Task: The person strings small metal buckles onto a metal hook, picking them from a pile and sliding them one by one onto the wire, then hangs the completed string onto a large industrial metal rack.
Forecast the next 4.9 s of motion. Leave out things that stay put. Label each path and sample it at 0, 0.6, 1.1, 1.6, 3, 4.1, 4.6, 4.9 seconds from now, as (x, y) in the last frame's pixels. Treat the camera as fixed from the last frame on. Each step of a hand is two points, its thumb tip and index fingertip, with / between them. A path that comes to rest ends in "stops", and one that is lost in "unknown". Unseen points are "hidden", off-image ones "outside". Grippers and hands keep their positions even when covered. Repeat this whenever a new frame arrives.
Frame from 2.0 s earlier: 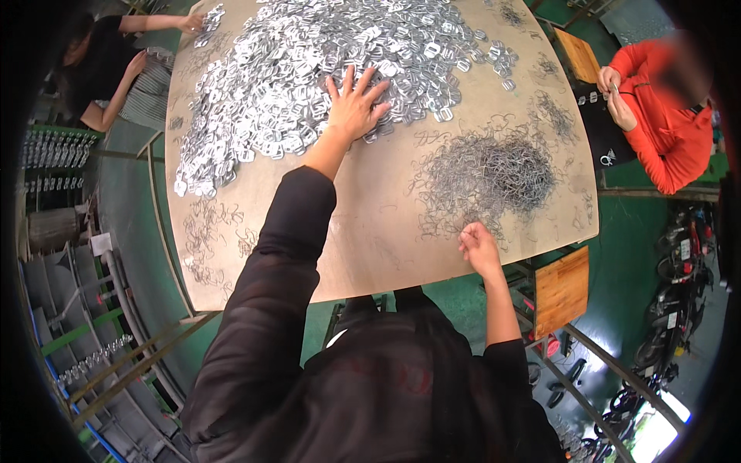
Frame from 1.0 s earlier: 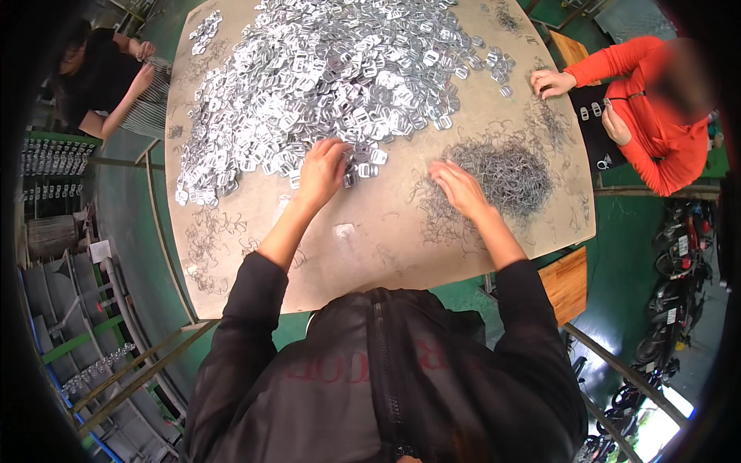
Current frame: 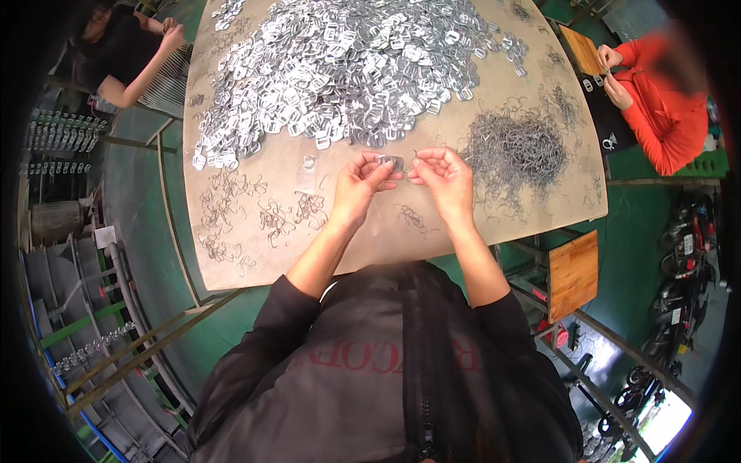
string of metal buckles and wire hooks: (391, 164) (408, 195) (395, 208) (390, 190) (393, 183) (376, 189) (372, 180) (363, 172)
left hand: (388, 163)/(386, 160) (348, 161)/(344, 153) (345, 138)/(350, 122) (386, 192)/(389, 185) (385, 187)/(385, 175) (365, 185)/(370, 173) (365, 185)/(375, 171) (355, 177)/(363, 163)
right hand: (415, 160)/(418, 154) (418, 200)/(431, 195) (406, 210)/(416, 205) (398, 203)/(408, 199) (410, 182)/(412, 182) (385, 203)/(388, 201) (416, 187)/(419, 183) (449, 173)/(453, 171)

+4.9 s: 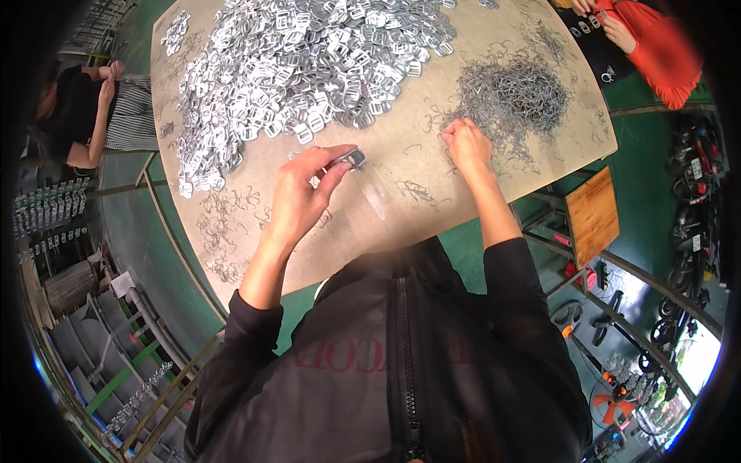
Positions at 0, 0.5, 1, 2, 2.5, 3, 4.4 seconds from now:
string of metal buckles and wire hooks: (352, 160) (353, 165) (365, 174) (362, 177) (361, 178) (363, 177) (368, 186)
left hand: (345, 167)/(350, 150) (348, 172)/(355, 156) (358, 180)/(366, 164) (357, 181)/(365, 166) (357, 181)/(363, 166) (357, 181)/(364, 164) (315, 132)/(316, 125)
right hand: (447, 136)/(450, 133) (448, 134)/(452, 130) (454, 126)/(460, 122) (450, 136)/(452, 132) (451, 132)/(452, 129) (441, 126)/(443, 122) (380, 188)/(384, 184)

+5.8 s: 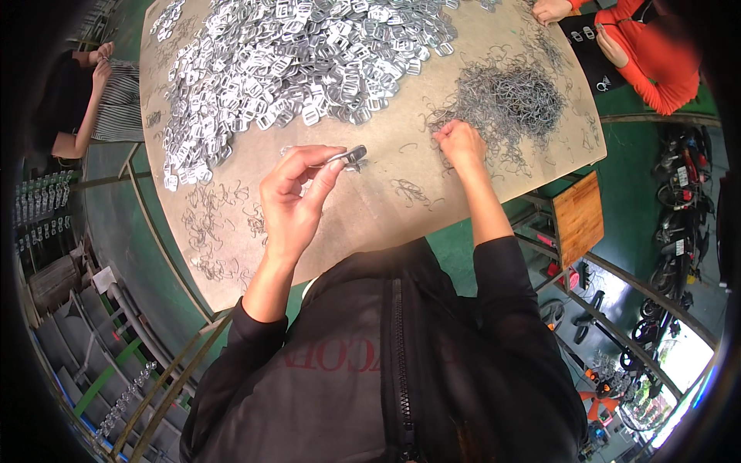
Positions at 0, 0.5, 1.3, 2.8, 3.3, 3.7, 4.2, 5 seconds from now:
string of metal buckles and wire hooks: (352, 157) (361, 168) (382, 174) (384, 174) (360, 149) (353, 152) (369, 166) (395, 176)
left hand: (338, 167)/(339, 153) (352, 174)/(352, 162) (367, 177)/(367, 167) (375, 171)/(370, 158) (340, 160)/(330, 149) (337, 159)/(326, 147) (358, 178)/(347, 165) (365, 127)/(367, 110)
right hand: (439, 135)/(443, 136) (420, 141)/(424, 136) (405, 167)/(428, 169) (393, 182)/(409, 182) (450, 142)/(451, 137) (447, 137)/(448, 132) (402, 161)/(423, 153) (425, 191)/(453, 199)

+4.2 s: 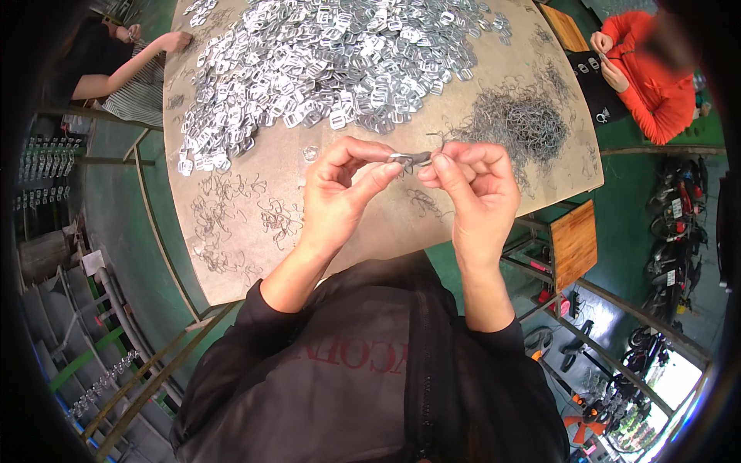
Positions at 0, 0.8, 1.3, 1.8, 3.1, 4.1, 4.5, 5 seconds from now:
string of metal buckles and wire hooks: (410, 162) (432, 173) (434, 188) (427, 179) (387, 142) (430, 173) (448, 177) (444, 181)
left hand: (396, 173)/(388, 160) (386, 139)/(390, 122) (396, 129)/(399, 109) (432, 151)/(435, 124) (371, 142)/(375, 119) (365, 119)/(361, 109) (380, 132)/(372, 123) (393, 113)/(387, 97)
right hand: (440, 160)/(459, 155) (456, 189)/(481, 196) (455, 199)/(474, 209) (446, 192)/(460, 204) (449, 148)/(447, 147) (498, 168)/(493, 155) (511, 174)/(512, 160) (495, 176)/(495, 162)

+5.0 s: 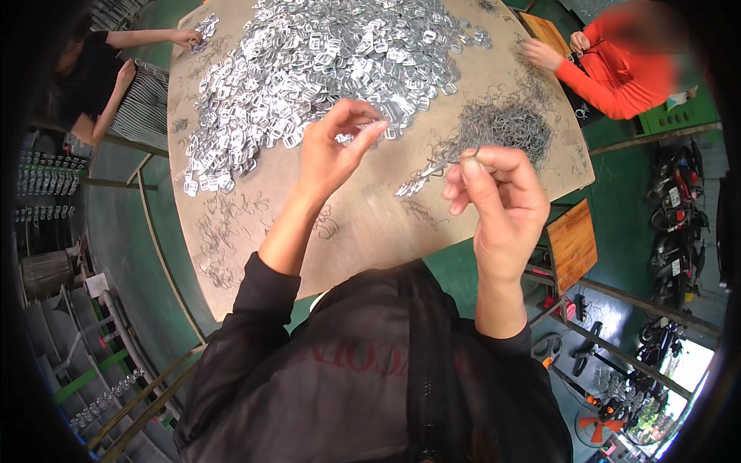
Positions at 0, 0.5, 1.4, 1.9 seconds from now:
string of metal buckles and wire hooks: (424, 176) (409, 151) (395, 101) (394, 131)
left hand: (381, 126)/(375, 113) (409, 131)/(412, 99) (372, 91)/(360, 49) (377, 126)/(371, 83)
right hand: (468, 166)/(467, 155) (433, 151)/(431, 141) (445, 165)/(447, 160) (469, 135)/(484, 126)

